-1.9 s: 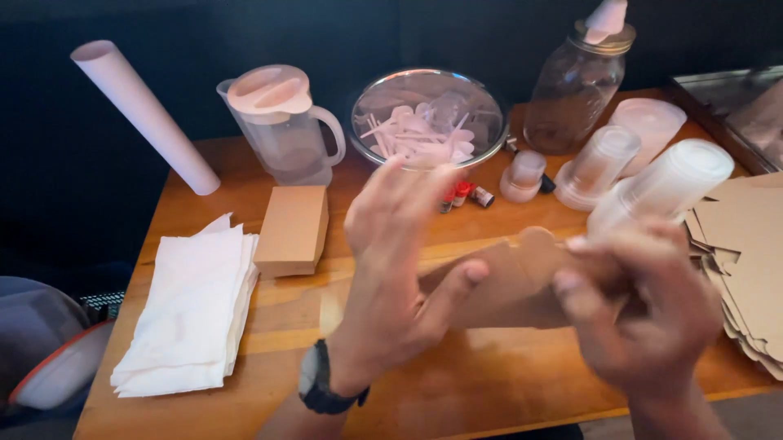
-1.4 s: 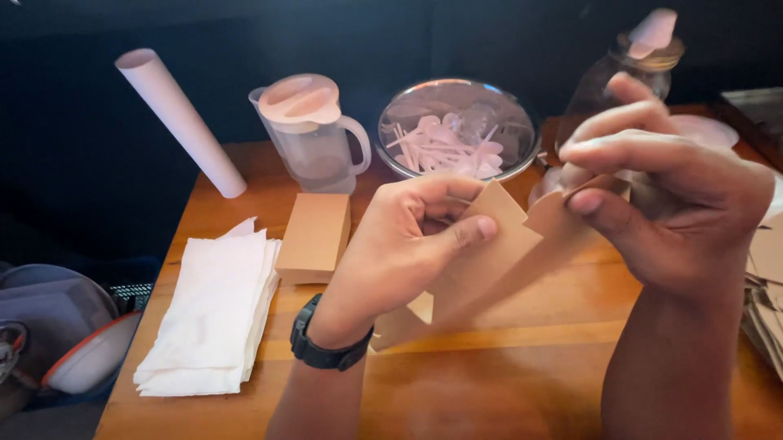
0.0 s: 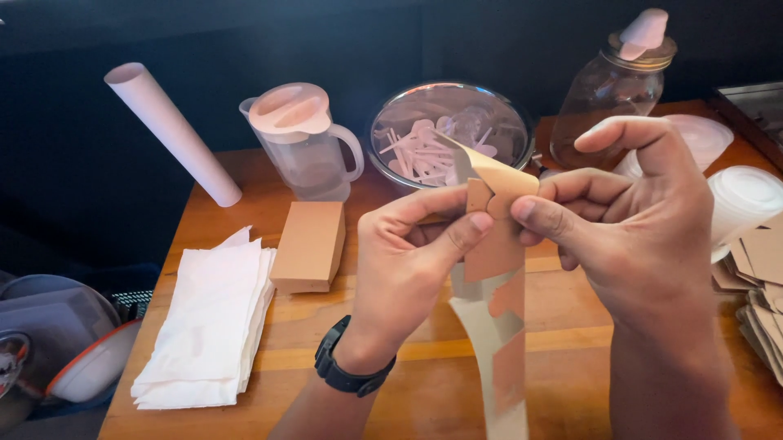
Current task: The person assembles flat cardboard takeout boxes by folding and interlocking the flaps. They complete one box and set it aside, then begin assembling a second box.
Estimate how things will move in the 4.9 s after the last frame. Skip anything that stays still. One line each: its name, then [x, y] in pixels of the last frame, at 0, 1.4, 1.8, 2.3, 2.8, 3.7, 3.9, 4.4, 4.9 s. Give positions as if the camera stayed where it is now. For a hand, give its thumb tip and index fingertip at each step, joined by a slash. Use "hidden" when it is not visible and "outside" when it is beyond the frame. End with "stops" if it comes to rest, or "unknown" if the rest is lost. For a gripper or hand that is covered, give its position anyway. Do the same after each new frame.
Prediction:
brown cardboard takeout box blank: [493, 263] [488, 233] [495, 231] [493, 218] [473, 224] [476, 229] [490, 247] [502, 268] [508, 272]
left hand: [489, 221]/[488, 190] [482, 214]/[468, 182] [489, 216]/[476, 183] [480, 203]/[461, 184] [460, 198]/[451, 173] [468, 201]/[461, 177] [480, 210]/[480, 174] [505, 234]/[512, 214] [513, 241]/[521, 216]
right hand: [517, 207]/[588, 154] [510, 198]/[608, 155] [512, 205]/[602, 154] [507, 181]/[523, 178] [492, 181]/[503, 192] [487, 200]/[531, 221] [501, 198]/[560, 162] [527, 218]/[532, 199] [529, 204]/[530, 190]

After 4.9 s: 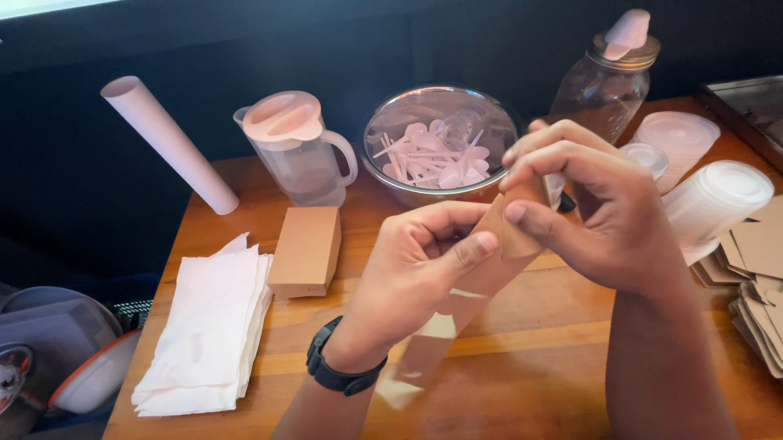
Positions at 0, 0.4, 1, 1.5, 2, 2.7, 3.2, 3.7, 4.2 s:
brown cardboard takeout box blank: [492, 269] [473, 234] [449, 227] [457, 207] stops
left hand: [495, 239]/[504, 214] [459, 213]/[455, 186] [441, 207]/[428, 174] [468, 226]/[423, 174] [467, 229]/[421, 180] [473, 233]/[443, 176] [464, 225]/[436, 177] [473, 235]/[438, 190] [477, 237]/[451, 179]
right hand: [508, 202]/[510, 189] [495, 246]/[503, 248] [474, 263]/[488, 250] [489, 240]/[501, 222] [494, 214]/[525, 219] [492, 210]/[526, 216] [500, 216]/[519, 214] [506, 205]/[524, 208] [498, 220]/[520, 215]

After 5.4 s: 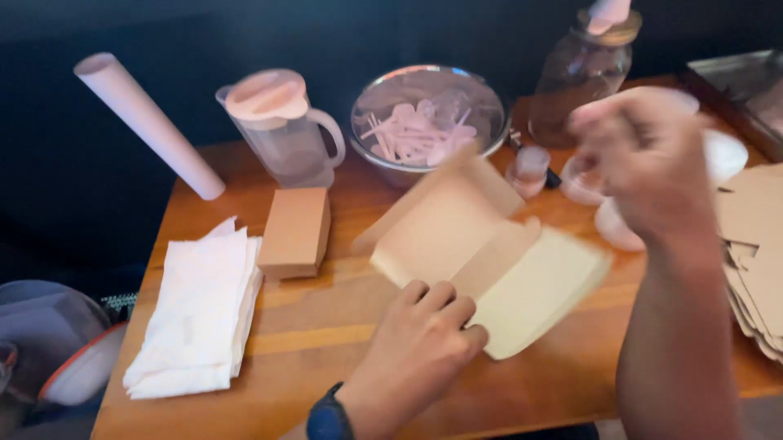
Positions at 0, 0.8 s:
brown cardboard takeout box blank: [480, 254] [465, 269]
left hand: [462, 338]/[462, 347] [392, 227]/[352, 194]
right hand: [585, 115]/[576, 132] [508, 204]/[522, 183]

